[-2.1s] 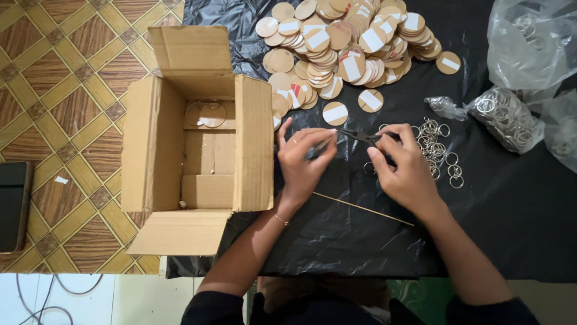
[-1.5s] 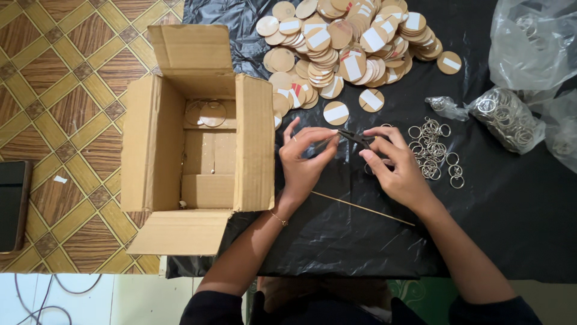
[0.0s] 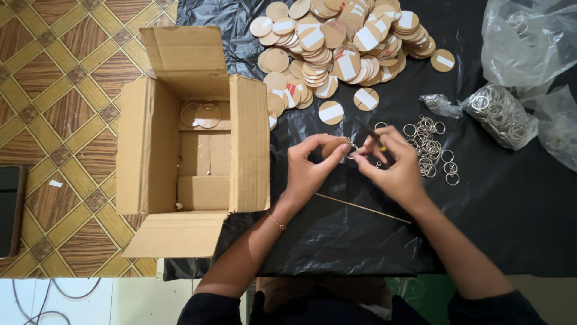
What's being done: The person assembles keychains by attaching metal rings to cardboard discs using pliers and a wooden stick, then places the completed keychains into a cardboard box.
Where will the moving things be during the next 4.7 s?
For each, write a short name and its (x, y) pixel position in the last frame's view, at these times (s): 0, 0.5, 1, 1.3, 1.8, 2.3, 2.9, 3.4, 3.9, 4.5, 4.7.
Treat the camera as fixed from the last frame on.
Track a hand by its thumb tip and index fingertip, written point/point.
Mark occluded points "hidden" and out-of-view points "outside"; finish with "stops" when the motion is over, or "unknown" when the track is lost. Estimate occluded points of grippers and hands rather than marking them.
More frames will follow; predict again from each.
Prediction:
black pliers with yellow trim: (379, 144) (424, 117) (424, 115) (433, 114) (407, 125) (402, 127) (397, 126) (397, 127) (406, 125) (371, 155) (357, 162)
cardboard disc with key ring and chain: (335, 149) (343, 153) (347, 158) (351, 157) (354, 176) (320, 270) (212, 120) (216, 119) stops
left hand: (349, 148)/(342, 143) (354, 152)/(355, 145) (359, 162)/(358, 150) (356, 158)/(357, 148) (366, 164)/(373, 160) (341, 245)/(346, 252) (210, 99)/(209, 102) (207, 109)/(207, 104) (314, 154)/(297, 150) (336, 127)/(332, 100) (335, 117)/(335, 98)
right hand: (354, 156)/(369, 158) (389, 140)/(419, 150) (389, 138)/(419, 147) (396, 133)/(425, 146) (375, 149)/(407, 159) (380, 139)/(404, 157) (378, 138)/(396, 153) (379, 138)/(391, 153) (409, 124)/(396, 134) (364, 161)/(374, 158) (350, 173)/(359, 169)

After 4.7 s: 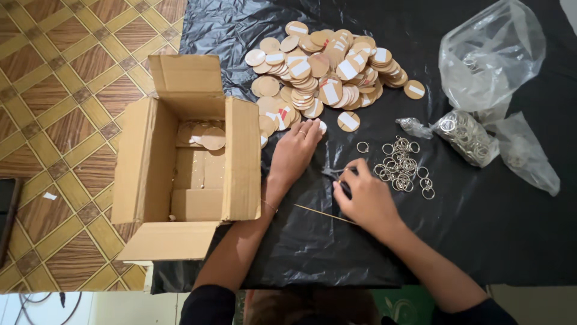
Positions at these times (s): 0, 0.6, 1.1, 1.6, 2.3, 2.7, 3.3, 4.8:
black pliers with yellow trim: (341, 177) (326, 180) stops
thin wooden stick: (338, 218) (332, 214) (352, 205) (354, 182) (358, 183) (357, 185) (375, 162) (374, 163)
cardboard disc with white label: (316, 129) (313, 125) (315, 131) (328, 141) (329, 142) (334, 144) (316, 140) hidden
cardboard disc with white label: (349, 121) (349, 121) (349, 121) (349, 121) (349, 121) (349, 121) (349, 121) (338, 114)
left hand: (320, 136)/(320, 120) (315, 130)/(304, 116) (314, 128)/(314, 122) (330, 142)/(330, 133) (334, 146)/(336, 137) (338, 147)/(342, 141) (318, 139)/(314, 122) (335, 124)/(335, 115)
right hand: (334, 187)/(343, 184) (320, 205)/(326, 198) (334, 194)/(330, 181) (342, 162)/(333, 155) (346, 160)/(336, 155) (347, 157)/(336, 160) (367, 142)/(359, 145) (370, 142)/(361, 147)

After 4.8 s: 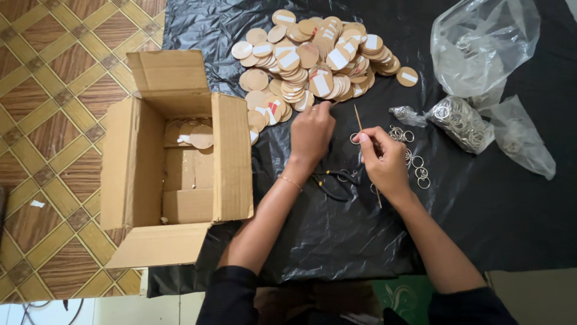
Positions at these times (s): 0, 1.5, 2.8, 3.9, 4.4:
thin wooden stick: (368, 156) (347, 168) (352, 177) (352, 176) (359, 180)
cardboard disc with white label: (330, 106) (325, 140) (316, 139) stops
left hand: (327, 116)/(328, 107) (328, 146)/(334, 137) (318, 140)/(312, 128) (327, 146)/(320, 136) (319, 141)/(311, 128)
right hand: (363, 134)/(355, 140) (337, 157)/(332, 150) (337, 165)/(336, 172) (340, 162)/(332, 169) (343, 165)/(337, 174)

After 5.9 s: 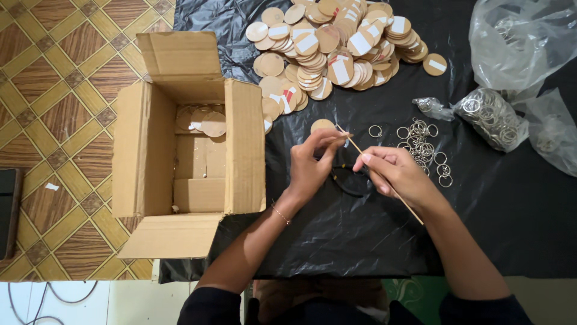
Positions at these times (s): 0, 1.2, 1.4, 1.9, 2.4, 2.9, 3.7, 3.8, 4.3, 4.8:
thin wooden stick: (380, 175) (371, 157) (360, 156) (403, 95) (382, 136) (358, 170) (363, 178) (363, 178) (361, 178) (360, 171)
cardboard disc with white label: (337, 137) (328, 135) (335, 142) (391, 79) (393, 75) stops
cardboard disc with white label: hidden hidden hidden hidden hidden (323, 128) (327, 132) (328, 133) (329, 133) (339, 142)
left hand: (346, 139)/(347, 134) (331, 134)/(329, 119) (338, 138)/(333, 124) (289, 128)/(286, 95) (291, 118)/(270, 82) (334, 139)/(312, 103) (333, 133)/(334, 122) (334, 133)/(333, 122) (334, 135)/(336, 125) (342, 146)/(353, 139)
right hand: (364, 158)/(355, 167) (365, 146)/(357, 146) (355, 149)/(350, 142) (399, 84)/(399, 87) (378, 116)/(376, 111) (346, 155)/(337, 148) (349, 160)/(334, 160) (349, 160)/(334, 161) (350, 158)/(334, 159) (356, 150)/(340, 158)

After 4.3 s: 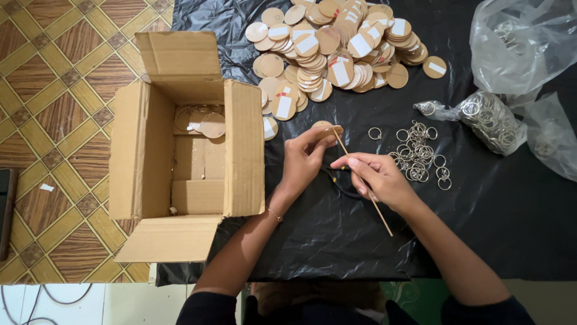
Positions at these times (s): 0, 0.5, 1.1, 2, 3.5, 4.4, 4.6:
thin wooden stick: (362, 181) (362, 174) (351, 175) (356, 177) (366, 163) stops
cardboard disc with white label: (331, 135) (341, 144) (336, 145) (333, 143) (336, 141) (341, 150) (341, 150)
left hand: (336, 137)/(338, 127) (344, 149)/(356, 142) (333, 145)/(337, 149) (334, 140)/(333, 144) (338, 140)/(331, 128) (344, 150)/(334, 141) (343, 149)/(332, 143)
right hand: (352, 161)/(335, 161) (358, 153)/(341, 161) (348, 170)/(335, 171) (351, 170)/(336, 175) (361, 150)/(349, 151) (363, 147)/(355, 142) (360, 147)/(355, 146)

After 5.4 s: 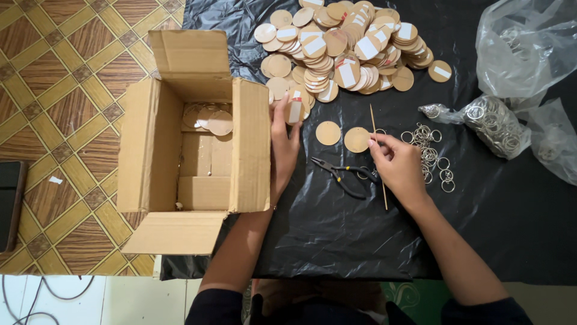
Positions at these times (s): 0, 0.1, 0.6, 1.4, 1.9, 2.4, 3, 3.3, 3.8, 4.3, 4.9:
thin wooden stick: (379, 157) (378, 158) (376, 157) (373, 159) (375, 183) (371, 177) (372, 173) (371, 178) (373, 186) (380, 162) (411, 158)
cardboard disc with white label: (293, 112) (291, 115) (343, 137) (350, 151) (333, 133) (334, 133) (345, 139) (339, 137) (329, 129) (335, 115) (418, 90)
left hand: (303, 123)/(289, 94) (299, 120)/(295, 98) (330, 137)/(338, 139) (350, 152)/(349, 139) (335, 132)/(333, 121) (336, 133)/(334, 123) (349, 145)/(351, 135) (346, 140)/(344, 129) (327, 128)/(323, 114) (338, 111)/(332, 101) (393, 91)/(399, 82)
right hand: (372, 143)/(370, 138) (371, 144)/(369, 138) (370, 143)/(363, 141) (364, 149)/(364, 148) (359, 158)/(350, 156) (359, 161)/(348, 163) (363, 155)/(349, 161) (360, 159)/(348, 168) (360, 164)/(349, 173) (375, 146)/(362, 154) (414, 134)/(396, 143)

